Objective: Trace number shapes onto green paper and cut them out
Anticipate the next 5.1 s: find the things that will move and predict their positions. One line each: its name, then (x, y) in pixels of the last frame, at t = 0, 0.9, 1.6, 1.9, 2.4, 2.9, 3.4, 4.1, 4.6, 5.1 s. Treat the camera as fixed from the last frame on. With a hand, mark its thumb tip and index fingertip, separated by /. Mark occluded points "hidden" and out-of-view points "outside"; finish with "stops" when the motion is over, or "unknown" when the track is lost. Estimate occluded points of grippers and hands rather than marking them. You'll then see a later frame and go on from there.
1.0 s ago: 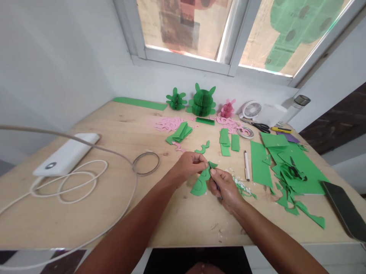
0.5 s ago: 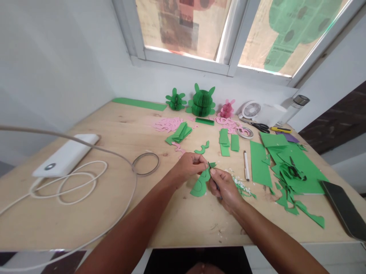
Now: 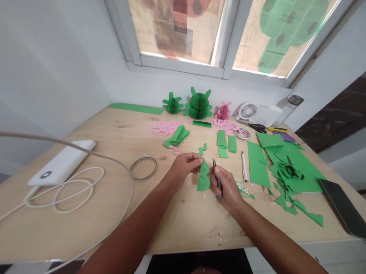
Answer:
small thread snips: (217, 177) (229, 170) (226, 169) (231, 167) (226, 169) (223, 175) (217, 180) stops
green paper number cutout: (204, 175) (210, 167) (210, 162) (213, 163) (210, 167) (206, 159) stops
right hand: (214, 167)/(212, 176) (217, 166)/(220, 169) (214, 167)/(218, 169) (219, 164)/(223, 167) (214, 168)/(217, 171) (223, 161)/(213, 170) (214, 165)/(207, 176) stops

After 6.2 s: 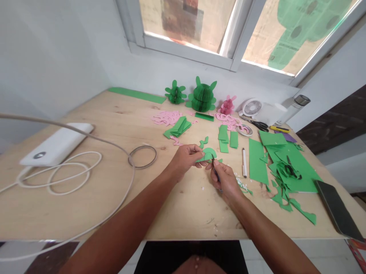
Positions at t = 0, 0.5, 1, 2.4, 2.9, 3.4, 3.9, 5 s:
left hand: (209, 154)/(202, 156) (209, 155)/(203, 156) (208, 157)/(204, 160) (206, 160)/(201, 162) (204, 162)/(199, 163) (204, 163)/(199, 165) (202, 164)/(199, 165) (209, 158)/(204, 153)
right hand: (214, 159)/(208, 169) (213, 159)/(208, 169) (212, 160)/(208, 171) (211, 162)/(206, 172) (209, 163)/(205, 173) (208, 164)/(204, 174) (207, 165)/(204, 175) (218, 158)/(211, 167)

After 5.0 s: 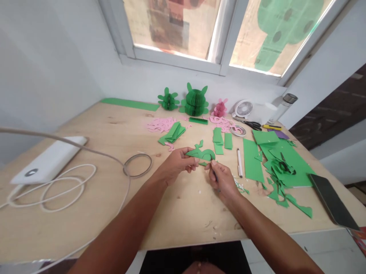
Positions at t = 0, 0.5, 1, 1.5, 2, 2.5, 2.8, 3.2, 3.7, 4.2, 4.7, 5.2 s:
left hand: (202, 161)/(198, 156) (210, 162)/(205, 168) (206, 163)/(200, 170) (204, 163)/(201, 167) (204, 163)/(202, 167) (204, 161)/(203, 163) stops
right hand: (212, 160)/(206, 169) (213, 161)/(206, 170) (208, 163)/(204, 174) (207, 163)/(203, 174) stops

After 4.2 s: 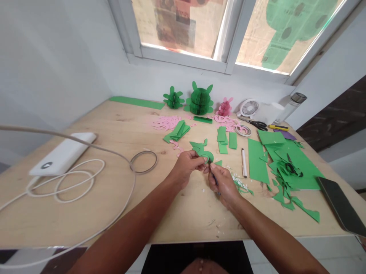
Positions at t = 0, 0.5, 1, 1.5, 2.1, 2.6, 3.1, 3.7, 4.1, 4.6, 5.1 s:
left hand: (209, 160)/(206, 163) (208, 160)/(205, 163) (208, 161)/(204, 163) (207, 163)/(204, 165) (206, 165)/(203, 167) (205, 166)/(201, 167) (205, 164)/(200, 165) stops

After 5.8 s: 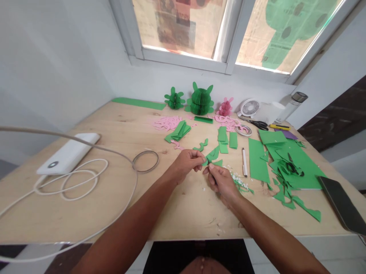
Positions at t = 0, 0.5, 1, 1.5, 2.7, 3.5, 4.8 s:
small thread snips: (213, 177) (213, 177) (213, 177) (213, 177) (244, 154) (244, 155) (233, 161)
green paper number cutout: (211, 157) (211, 157) (212, 158) (211, 159) (219, 165) (218, 165) (214, 161)
left hand: (207, 161)/(204, 164) (207, 160)/(204, 164) (207, 161)/(204, 165) (207, 162)/(204, 166) (209, 169)/(213, 165) (207, 169)/(209, 171) (213, 162)/(210, 161)
right hand: (209, 163)/(205, 175) (209, 163)/(205, 175) (207, 164)/(205, 176) (207, 165)/(205, 176) (237, 150)/(235, 153) (236, 150)/(236, 153) (223, 157)/(220, 158)

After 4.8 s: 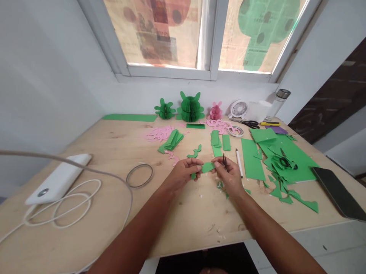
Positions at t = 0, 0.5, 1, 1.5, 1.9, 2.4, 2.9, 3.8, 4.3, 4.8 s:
small thread snips: (225, 164) (223, 168) (226, 169) (221, 169) (226, 163) (223, 163) (215, 174) (211, 180) stops
green paper number cutout: (206, 167) (208, 163) (208, 163) (208, 159) (210, 160) (209, 160) (199, 156) (202, 159) stops
left hand: (205, 167)/(203, 167) (202, 164)/(201, 163) (198, 161)/(199, 157) (209, 168)/(205, 172) (210, 171)/(205, 174) (208, 168)/(203, 170) (200, 163)/(194, 164) (201, 164)/(197, 165) stops
right hand: (214, 161)/(213, 163) (217, 159)/(213, 163) (218, 160)/(211, 165) (211, 166)/(207, 165) (216, 160)/(214, 162) (213, 162)/(212, 164) (210, 161)/(205, 172) (204, 166)/(202, 177) stops

